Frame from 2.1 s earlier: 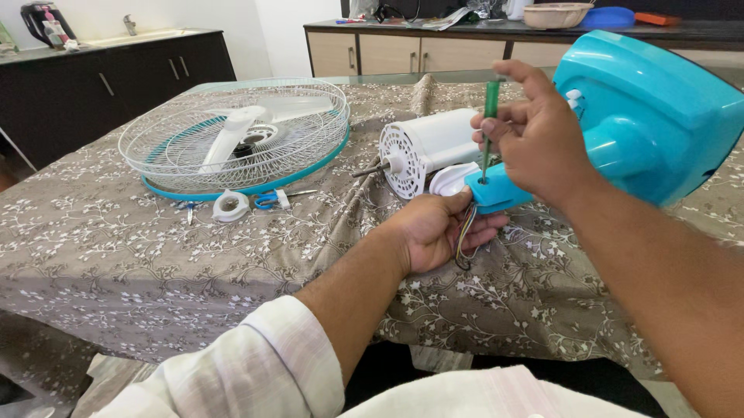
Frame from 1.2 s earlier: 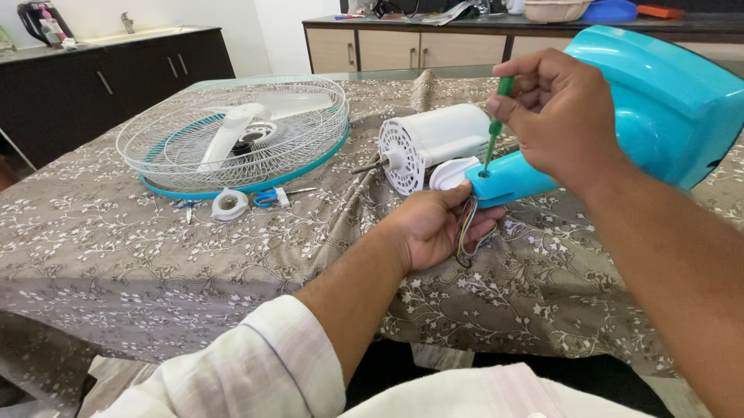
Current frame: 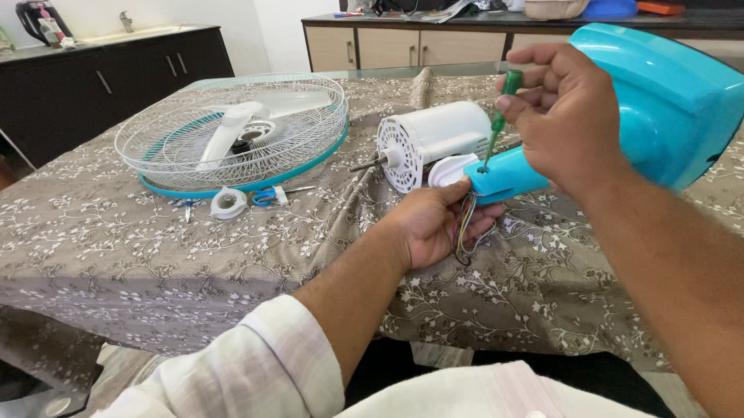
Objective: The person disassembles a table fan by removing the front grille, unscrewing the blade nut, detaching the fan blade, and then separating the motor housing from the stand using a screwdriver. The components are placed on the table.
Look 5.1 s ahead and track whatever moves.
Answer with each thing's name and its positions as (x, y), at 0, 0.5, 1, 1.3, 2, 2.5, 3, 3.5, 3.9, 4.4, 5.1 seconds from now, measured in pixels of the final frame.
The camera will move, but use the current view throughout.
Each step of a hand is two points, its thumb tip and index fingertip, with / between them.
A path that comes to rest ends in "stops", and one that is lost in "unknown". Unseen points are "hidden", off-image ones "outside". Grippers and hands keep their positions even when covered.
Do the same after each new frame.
green-handled screwdriver: (500, 118) (520, 102) (551, 141) (533, 159) (526, 163) (510, 156) (520, 182) (531, 208) (540, 229) (539, 209) (513, 247)
turquoise fan stand: (636, 128) (646, 125) (629, 127) (624, 128) (624, 127) (622, 130) (626, 130) (621, 131) (619, 126) stops
metal bolt: (482, 170) (483, 167) (483, 167) (483, 167) (483, 167) (486, 156) (489, 145) (511, 175) (521, 157) (526, 151) (492, 197)
left hand: (464, 179)/(488, 188) (465, 179)/(489, 190) (465, 176)/(488, 189) (455, 165)/(486, 188) (441, 155)/(492, 184) (448, 161)/(487, 182) (455, 167)/(489, 187) (451, 188)/(469, 198) (452, 205)/(459, 205) (461, 219)/(457, 214) (441, 183)/(448, 180)
right hand: (498, 100)/(508, 65) (532, 88)/(535, 52) (520, 150)/(522, 139) (504, 166)/(506, 151) (494, 172)/(494, 155) (480, 169)/(480, 155) (499, 130)/(503, 131) (521, 160)/(510, 178) (530, 146)/(514, 160) (533, 146)/(522, 158) (497, 191)/(487, 204)

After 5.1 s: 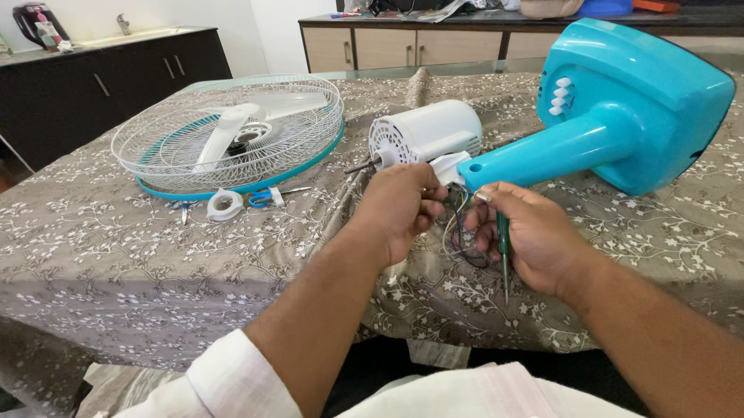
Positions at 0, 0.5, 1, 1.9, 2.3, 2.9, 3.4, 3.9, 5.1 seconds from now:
green-handled screwdriver: (505, 246) (501, 251) (503, 261) (499, 247) (490, 206) (344, 193) (333, 201) (321, 211) (321, 211)
turquoise fan stand: (609, 125) (609, 125) (609, 125) (609, 125) (609, 125) (605, 127) (608, 128) (608, 128) (641, 143)
metal bolt: (482, 197) (475, 200) hidden hidden (287, 207) stops
left hand: (433, 184)/(440, 181) (489, 205)/(476, 195) (329, 166)/(322, 174) (325, 181)/(303, 174) (482, 222)/(458, 193) (331, 197)/(329, 194) (387, 178)/(357, 142) (435, 174)/(396, 119) (430, 168)/(396, 119)
right hand: (489, 190)/(478, 204) (483, 192)/(469, 210) (466, 206)/(464, 216) (494, 187)/(473, 203) (517, 151)/(485, 171) (558, 165)/(572, 175) (543, 172)/(563, 177) (541, 165)/(545, 172) (518, 158)/(517, 158)

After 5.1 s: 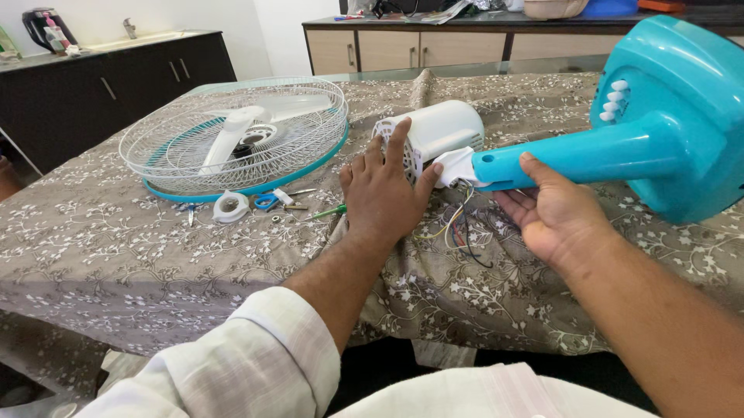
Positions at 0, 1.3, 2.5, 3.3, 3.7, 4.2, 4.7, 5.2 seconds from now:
green-handled screwdriver: (334, 211) (334, 211) (334, 211) (334, 211) (334, 211) (334, 211) (334, 211) (372, 212)
turquoise fan stand: (651, 142) (609, 112) (629, 111) stops
white fan motor housing: (434, 139) (435, 141) (435, 150) (445, 154) (446, 152) (438, 157) (448, 155) (447, 154)
left hand: (436, 169)/(403, 120) (437, 169)/(402, 120) (383, 163)/(375, 166) (430, 178)/(409, 196) (431, 162)/(434, 177) (442, 182)/(458, 186) (460, 191)/(471, 199) (366, 208)/(369, 199)
right hand: (526, 158)/(525, 158) (583, 156)/(586, 160) (454, 212)/(478, 186) (509, 194)/(527, 170) (517, 184)/(542, 175) (516, 172)/(522, 172) (535, 195)/(539, 174) (526, 174)/(534, 178)

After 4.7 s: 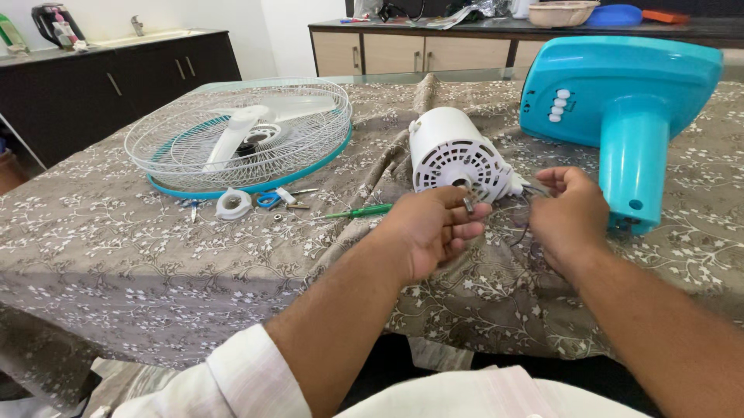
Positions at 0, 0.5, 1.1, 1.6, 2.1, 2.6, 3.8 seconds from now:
green-handled screwdriver: (358, 212) (377, 210) (384, 169) (468, 190) (480, 196) (507, 204) (497, 190)
left hand: (464, 192)/(473, 201) (369, 207)/(372, 198) (381, 176)/(389, 164) (461, 200)/(480, 180) (448, 183)/(455, 145) (470, 177)/(445, 120) (461, 168)/(437, 117)
right hand: (537, 199)/(541, 178) (529, 178)/(537, 181) (534, 173)/(541, 179) (500, 165)/(470, 198) (499, 193)/(480, 199) (516, 187)/(491, 196) (502, 178)/(478, 188)

